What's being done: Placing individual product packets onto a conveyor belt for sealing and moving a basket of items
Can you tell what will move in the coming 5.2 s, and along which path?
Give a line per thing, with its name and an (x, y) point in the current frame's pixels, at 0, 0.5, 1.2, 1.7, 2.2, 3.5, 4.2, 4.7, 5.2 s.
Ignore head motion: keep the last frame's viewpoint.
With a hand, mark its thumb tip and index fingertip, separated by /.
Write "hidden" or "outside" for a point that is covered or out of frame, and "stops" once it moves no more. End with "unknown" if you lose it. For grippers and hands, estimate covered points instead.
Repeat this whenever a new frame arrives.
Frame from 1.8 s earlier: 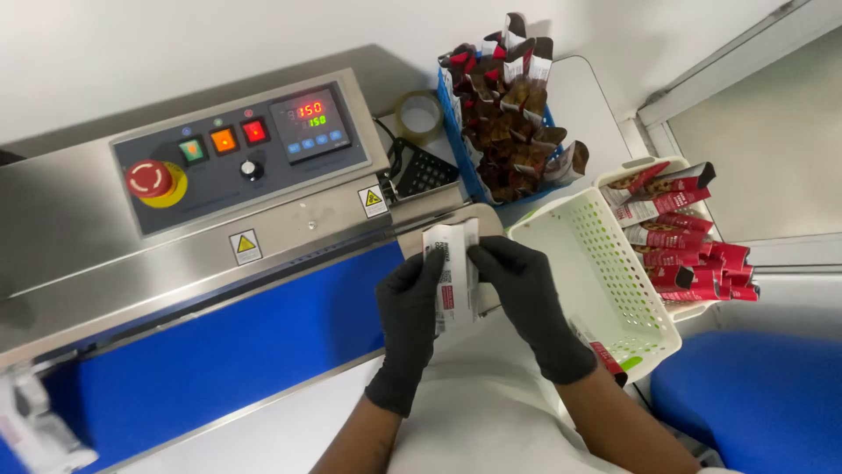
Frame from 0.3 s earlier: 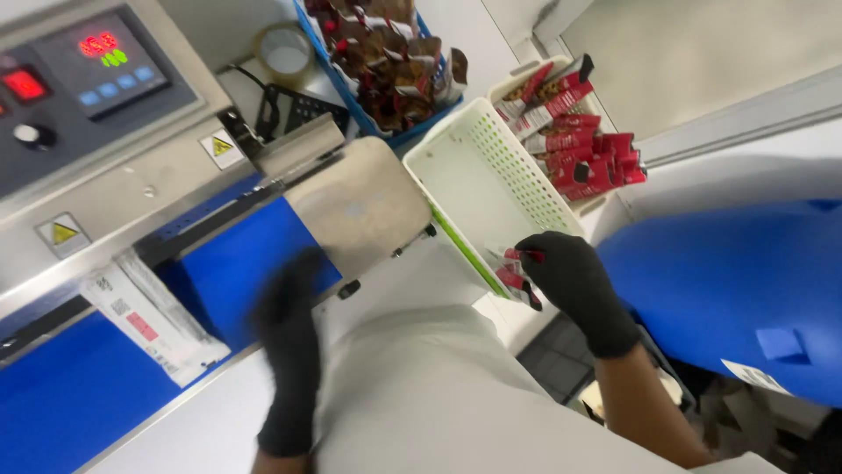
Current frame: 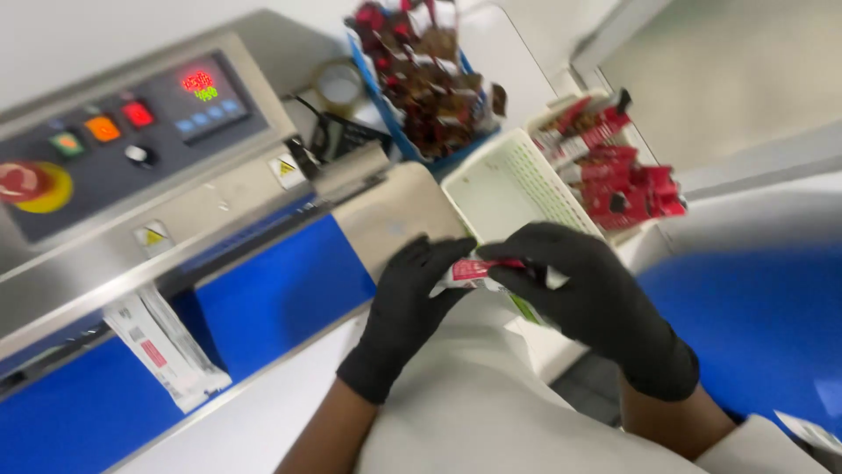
blue plastic basket of packets: (421, 86) (421, 86) (421, 86) (421, 86) (421, 86) (421, 86) (421, 86) (428, 77) (437, 74)
white and red product packet: (474, 274) (369, 225) (358, 231) (286, 273) (286, 273) (286, 273) hidden hidden hidden
white and red product packet: hidden hidden hidden hidden (537, 279) (297, 184) (212, 270) stops
left hand: (479, 286)/(475, 243) (373, 209)/(362, 201) (335, 206)/(337, 209) (226, 304)/(211, 286) (446, 296)/(425, 246) (363, 200)/(359, 206) (240, 253)/(233, 254) (251, 377)/(245, 355) (254, 391)/(247, 374)
right hand: (490, 281)/(484, 256) (378, 281)/(378, 270) (351, 197)/(357, 196) (429, 213)/(424, 200) (534, 288)/(529, 279) (380, 193)/(384, 190) (350, 201)/(355, 194) (486, 69)/(492, 56) (480, 61)/(479, 64)

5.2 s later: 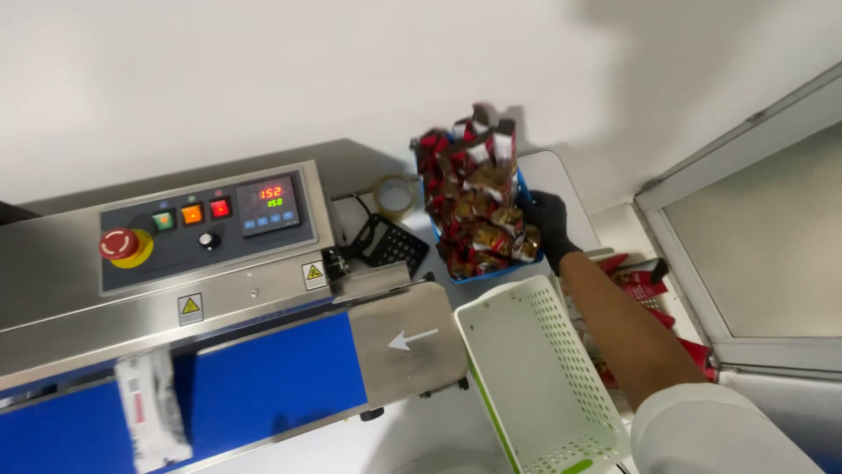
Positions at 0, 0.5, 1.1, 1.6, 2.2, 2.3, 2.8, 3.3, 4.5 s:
blue plastic basket of packets: (476, 204) (587, 291) (551, 390) stops
white and red product packet: hidden hidden hidden (632, 468) outside (334, 465) (323, 352) (309, 348) (309, 341)
left hand: (225, 459)/(227, 438) (304, 458)/(288, 439) outside/(331, 454) (471, 462)/(479, 437) (419, 442)/(406, 411) (397, 423)/(386, 390) (361, 314)/(360, 318) (315, 310)/(317, 310) (324, 305)/(325, 305)
right hand: (518, 201)/(518, 202) (596, 299)/(596, 283) (621, 382)/(626, 352) (596, 357)/(592, 344) (385, 472)/(382, 409) (373, 451)/(372, 418) (377, 310)/(385, 308) (339, 304)/(349, 302) (337, 299)/(347, 295)

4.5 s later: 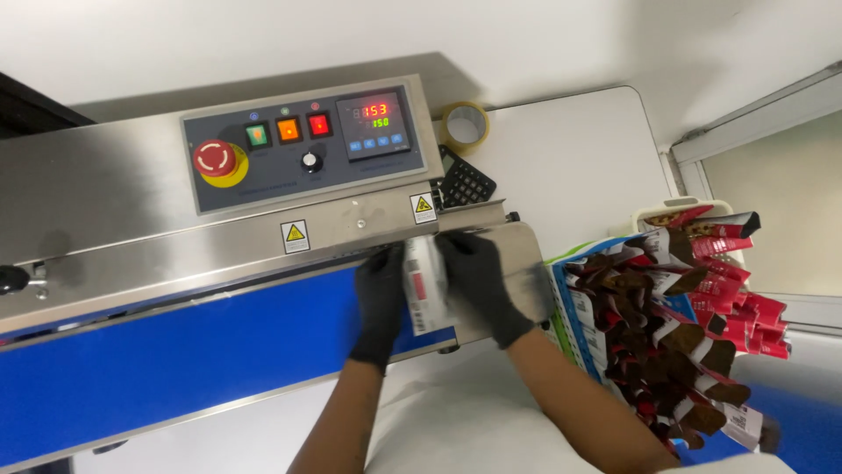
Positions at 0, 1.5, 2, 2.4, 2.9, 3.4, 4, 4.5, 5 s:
white and red product packet: (425, 283) (148, 455) (148, 455) (148, 455) hidden hidden hidden hidden hidden
white and red product packet: hidden (513, 298) (537, 389) (566, 381) (469, 272) (261, 429) stops
white and red product packet: hidden hidden hidden hidden hidden hidden hidden (635, 450) (578, 333)
left hand: (407, 245)/(404, 245) (467, 253)/(465, 256) (499, 280)/(476, 261) (487, 282)/(478, 282) (442, 241)/(441, 247) (329, 297)/(324, 283) (559, 370)/(536, 265) (541, 328)/(519, 304) (500, 277)/(485, 279)
right hand: (431, 240)/(436, 236) (453, 310)/(465, 301) (460, 355)/(455, 329) (475, 319)/(481, 298) (461, 244)/(467, 241) (515, 247)/(515, 237) (663, 359)/(625, 357) (477, 379)/(477, 362) (501, 272)/(502, 257)

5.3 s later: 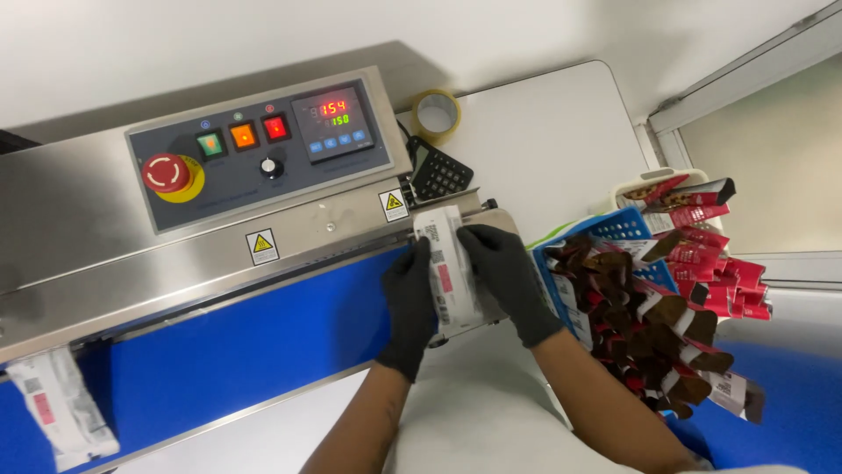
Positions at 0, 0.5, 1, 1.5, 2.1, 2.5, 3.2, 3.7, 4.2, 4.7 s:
white and red product packet: (447, 270) (92, 421) (92, 421) (92, 421) (92, 421) (92, 421) hidden hidden hidden hidden
white and red product packet: hidden hidden (691, 265) (526, 300) (465, 285) (429, 271) (330, 314) stops
white and red product packet: hidden hidden hidden hidden hidden hidden (639, 314) outside (501, 371) (475, 328)
left hand: (435, 240)/(436, 244) (326, 287)/(317, 273) (420, 313)/(422, 295) (527, 329)/(503, 335) (474, 255)/(459, 259) (411, 238)/(410, 245) (391, 295)/(384, 279) (543, 356)/(528, 305) (511, 320)/(485, 298) (456, 265)/(444, 270)
right hand: (458, 228)/(459, 225) (484, 240)/(482, 226) (657, 250)/(665, 237) (590, 333)/(611, 235) (471, 258)/(470, 248) (425, 234)/(430, 232) (566, 241)/(570, 245) (596, 310)/(586, 299) (462, 349)/(462, 348) (454, 279)/(458, 250)

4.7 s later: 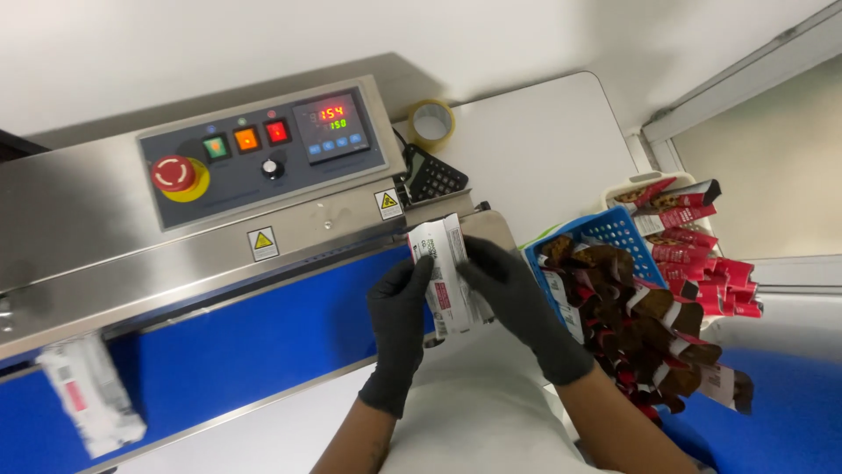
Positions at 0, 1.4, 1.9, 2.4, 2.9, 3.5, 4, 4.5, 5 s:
white and red product packet: (443, 276) (192, 380) (192, 380) (192, 380) (192, 380) hidden hidden hidden hidden
white and red product packet: hidden (595, 281) (435, 262) (439, 274) (420, 266) (344, 297) stops
white and red product packet: hidden hidden hidden hidden hidden (582, 266) (607, 387) (457, 286) (419, 260)
left hand: (444, 253)/(434, 259) (503, 308)/(491, 261) (460, 274)/(425, 249) (438, 249)/(428, 247) (401, 239)/(403, 243) (351, 299)/(345, 285) (536, 327)/(518, 294) (451, 259)/(442, 259) (410, 235)/(410, 243)
right hand: (443, 266)/(447, 241) (601, 295)/(597, 285) (433, 330)/(431, 305) (434, 282)/(441, 262) (419, 232)/(426, 228) (569, 244)/(563, 241) (601, 301)/(588, 249) (447, 274)/(452, 256) (423, 233)/(429, 233)

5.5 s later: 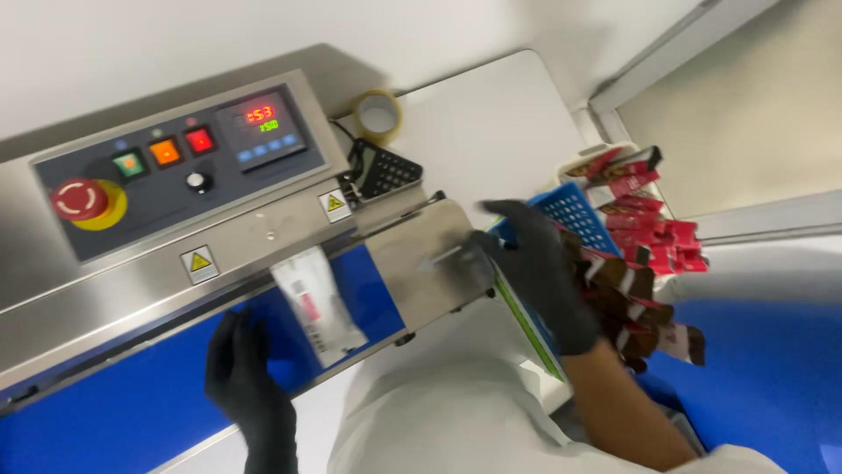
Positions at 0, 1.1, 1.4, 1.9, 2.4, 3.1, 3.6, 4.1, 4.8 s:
white and red product packet: hidden (411, 279) (392, 265) (326, 299) (326, 299) (326, 299) (326, 299) hidden hidden
white and red product packet: hidden hidden hidden hidden (529, 263) (433, 276) (389, 264) (324, 307) (324, 307)
left hand: (250, 326)/(234, 314) (405, 250)/(398, 252) (362, 233)/(366, 239) (261, 300)/(248, 289) (444, 285)/(429, 258) (418, 259)/(419, 255) (360, 236)/(364, 237) (263, 328)/(243, 314) (483, 287)/(462, 269)
right hand: (473, 234)/(482, 205) (424, 249)/(423, 244) (393, 223)/(397, 223) (424, 239)/(425, 217) (544, 253)/(539, 248) (453, 264)/(454, 244) (385, 233)/(391, 228) (468, 230)/(485, 198) (483, 315)/(483, 216)

